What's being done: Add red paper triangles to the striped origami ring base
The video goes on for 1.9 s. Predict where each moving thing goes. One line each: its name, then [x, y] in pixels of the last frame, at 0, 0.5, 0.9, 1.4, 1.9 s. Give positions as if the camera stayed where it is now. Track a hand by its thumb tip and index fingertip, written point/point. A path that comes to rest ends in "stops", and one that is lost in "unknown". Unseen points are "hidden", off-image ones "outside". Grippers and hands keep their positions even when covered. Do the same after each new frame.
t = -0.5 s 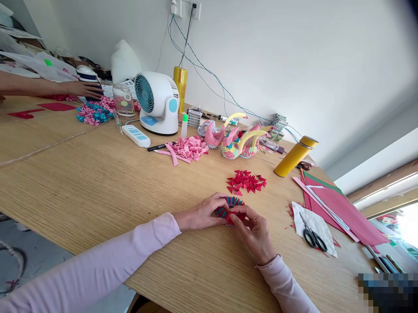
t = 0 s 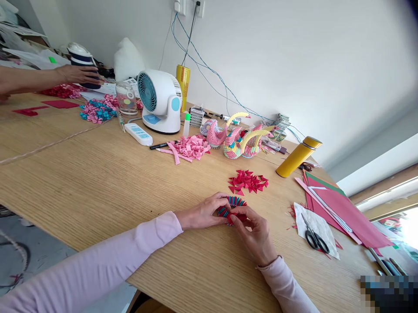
left hand: [232, 221]/[231, 215] [232, 223]/[232, 202] [233, 223]/[234, 199] [231, 225]/[233, 198] [236, 224]/[242, 203]

